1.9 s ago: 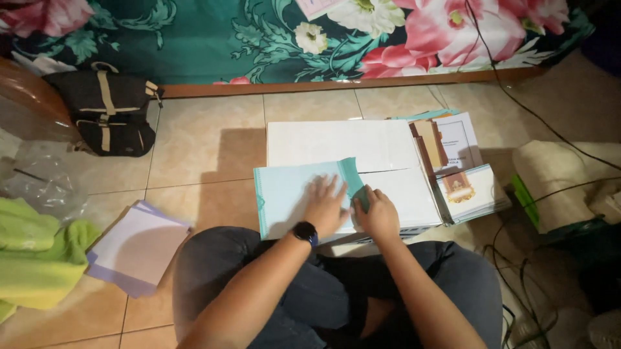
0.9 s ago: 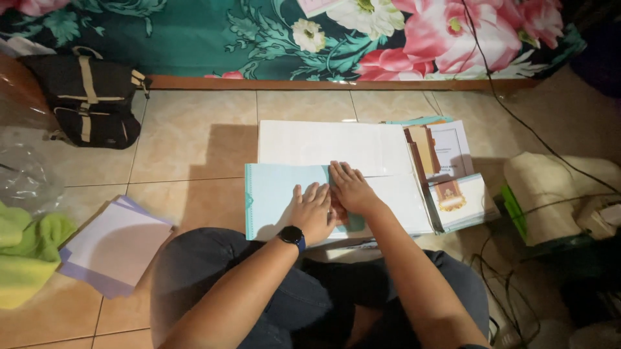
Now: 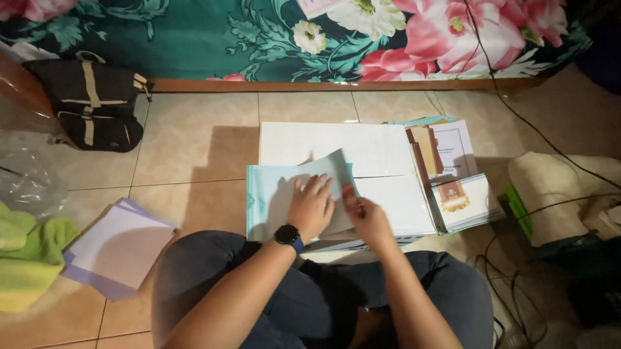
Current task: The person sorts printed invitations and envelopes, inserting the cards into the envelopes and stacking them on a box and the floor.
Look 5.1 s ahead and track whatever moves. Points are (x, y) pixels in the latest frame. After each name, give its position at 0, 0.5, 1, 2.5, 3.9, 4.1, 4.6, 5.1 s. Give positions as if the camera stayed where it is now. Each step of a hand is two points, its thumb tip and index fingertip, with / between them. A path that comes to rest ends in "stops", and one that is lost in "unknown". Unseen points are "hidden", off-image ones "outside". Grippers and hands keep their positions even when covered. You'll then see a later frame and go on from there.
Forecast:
teal and cream invitation card: (309, 197) (308, 196) (306, 203) (312, 198) (404, 189) stops
teal and cream invitation card: (256, 202) (256, 202) (256, 202) (256, 202) (306, 201) (305, 202) (302, 202) (291, 200)
left hand: (330, 197)/(330, 181) (300, 178)/(294, 187) (295, 201)/(283, 180) (315, 193)/(308, 170) (301, 203)/(300, 177) (299, 203)/(301, 184) (297, 207)/(300, 188) (325, 213)/(324, 193)
right hand: (350, 215)/(353, 210) (323, 236)/(311, 212) (331, 228)/(329, 211) (326, 206)/(332, 205) (354, 209)/(351, 195) (356, 209)/(355, 194) (348, 217)/(347, 196) (335, 229)/(331, 219)

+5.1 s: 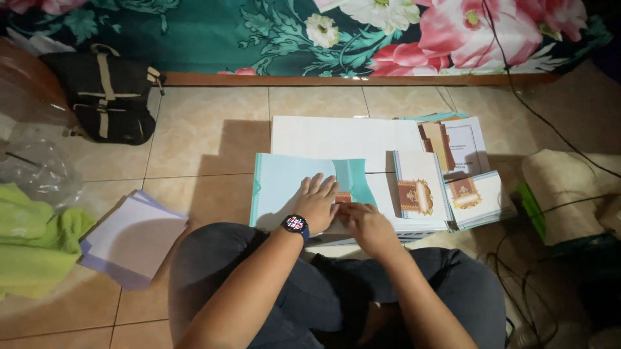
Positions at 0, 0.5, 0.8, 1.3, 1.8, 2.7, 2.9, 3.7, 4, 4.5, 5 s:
teal and cream invitation card: (305, 192) (303, 193) (304, 191) (302, 191) (317, 189) (307, 192) (309, 192) (393, 170) (433, 177) (421, 180) (417, 184)
teal and cream invitation card: hidden hidden hidden hidden (337, 187) (337, 187) (337, 187) (337, 187) (337, 187) (337, 187) (321, 198)
left hand: (337, 206)/(337, 186) (334, 205)/(334, 184) (336, 205)/(335, 183) (335, 201)/(338, 178) (306, 185)/(301, 178) (311, 191)/(305, 172) (312, 190)/(306, 172) (383, 197)/(370, 166) (420, 195)/(412, 172) (407, 195)/(398, 179) (342, 209)/(341, 190)
right hand: (347, 222)/(343, 212) (341, 200)/(342, 180) (343, 246)/(352, 228) (345, 202)/(349, 200) (332, 214)/(331, 201) (318, 232)/(323, 206) (319, 233)/(324, 216) (413, 194)/(414, 183) (453, 200)/(464, 181) (437, 196)/(450, 187) (361, 212)/(377, 193)

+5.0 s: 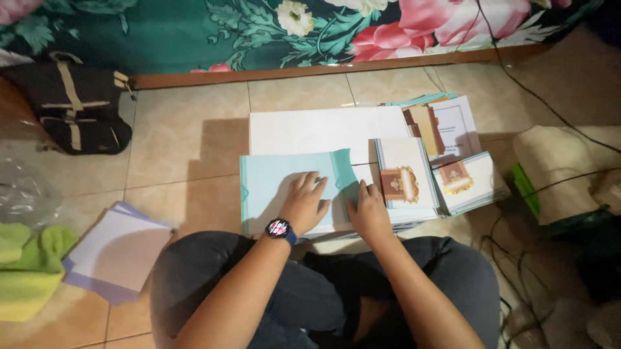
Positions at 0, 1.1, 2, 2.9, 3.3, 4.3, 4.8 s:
teal and cream invitation card: (299, 192) (283, 188) (286, 186) (307, 180) (298, 189) stops
left hand: (326, 201)/(325, 180) (320, 197)/(337, 171) (330, 197)/(328, 175) (326, 176)/(319, 175) (287, 189)/(273, 163) (303, 181)/(299, 162) (304, 174)/(294, 151)
right hand: (347, 202)/(363, 182) (334, 203)/(331, 199) (341, 229)/(341, 206) (323, 215)/(323, 194) (317, 218)/(321, 194) (320, 217)/(325, 208) (319, 185)/(327, 193)

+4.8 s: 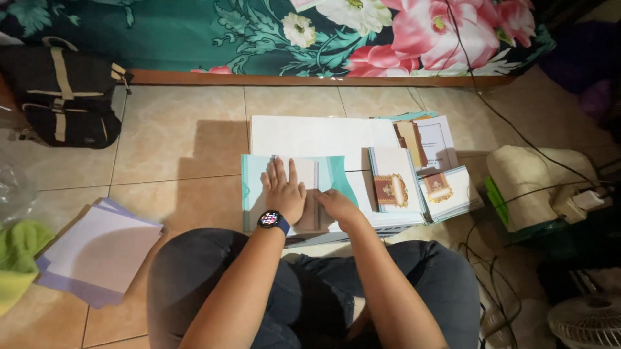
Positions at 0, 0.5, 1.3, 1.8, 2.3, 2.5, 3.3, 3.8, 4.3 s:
teal and cream invitation card: (296, 194) (300, 198) (392, 185) (398, 180) stops
teal and cream invitation card: (256, 189) (256, 189) (256, 189) (256, 189) (297, 197) (292, 196) (290, 194) (293, 201) (305, 180)
left hand: (301, 181)/(290, 160) (305, 176)/(292, 161) (392, 199)/(378, 182) (385, 201)/(377, 176) (333, 215)/(331, 191) (327, 205)/(331, 187) (326, 201)/(323, 184) (322, 200)/(322, 181) (315, 178)/(309, 177)
right hand: (314, 192)/(320, 200) (315, 196)/(329, 186) (411, 188)/(418, 179) (412, 186)/(429, 174) (344, 210)/(359, 190) (340, 213)/(346, 189) (332, 197)/(329, 174) (337, 216)/(345, 204) (319, 224)/(314, 194)

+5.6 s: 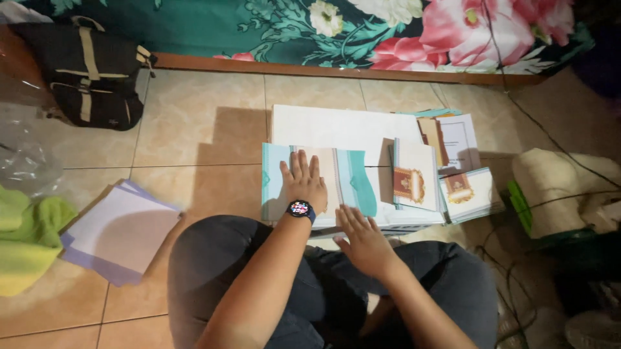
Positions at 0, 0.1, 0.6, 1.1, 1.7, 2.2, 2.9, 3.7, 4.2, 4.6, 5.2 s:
teal and cream invitation card: (315, 184) (313, 183) (326, 170) (438, 171) (424, 177) (418, 178) stops
teal and cream invitation card: (278, 180) (278, 180) (278, 180) (278, 180) (278, 180) (299, 186) (306, 182) (308, 175) (311, 180) (329, 172) (320, 186)
left hand: (320, 176)/(314, 157) (320, 176)/(313, 157) (326, 166)/(312, 141) (407, 170)/(393, 156) (388, 191)/(381, 168) (343, 198)/(344, 175) (345, 184)/(349, 163) (341, 186)/(341, 170) (338, 177)/(336, 155) (333, 167)/(327, 156) (322, 186)/(321, 159)
right hand: (336, 233)/(338, 205) (338, 226)/(341, 209) (346, 187)/(345, 183) (454, 194)/(459, 185) (424, 184)/(435, 174) (348, 199)/(364, 178) (346, 202)/(347, 199) (348, 215)/(349, 194) (354, 196)/(361, 193) (354, 199)/(346, 193) (336, 213)/(342, 191)

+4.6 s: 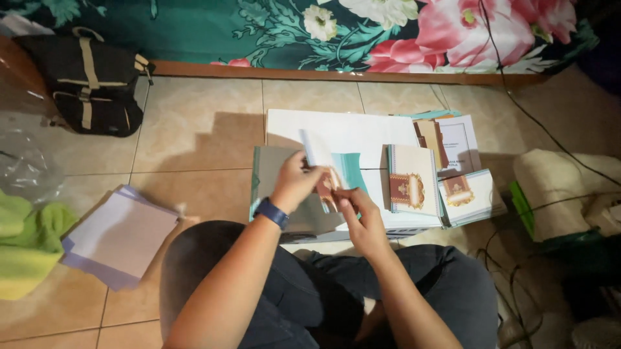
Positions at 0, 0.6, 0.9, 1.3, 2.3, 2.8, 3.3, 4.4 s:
teal and cream invitation card: (320, 174) (310, 190) (314, 188) (312, 186) (328, 221) (423, 177) (416, 180) (409, 179)
teal and cream invitation card: (274, 174) (274, 174) (274, 174) (274, 174) (274, 174) (274, 174) (274, 174) (297, 182)
left hand: (321, 169)/(316, 159) (313, 189)/(312, 162) (319, 188)/(316, 170) (318, 185)/(312, 168) (314, 201)/(307, 203) (398, 182)/(383, 164) (399, 190)/(390, 167) (336, 217)/(341, 187)
right hand: (340, 201)/(333, 195) (325, 216)/(332, 193) (326, 185)/(333, 164) (319, 249)/(333, 216) (340, 242)/(352, 230) (443, 191)/(448, 179) (430, 197)/(450, 185) (353, 200)/(357, 185)

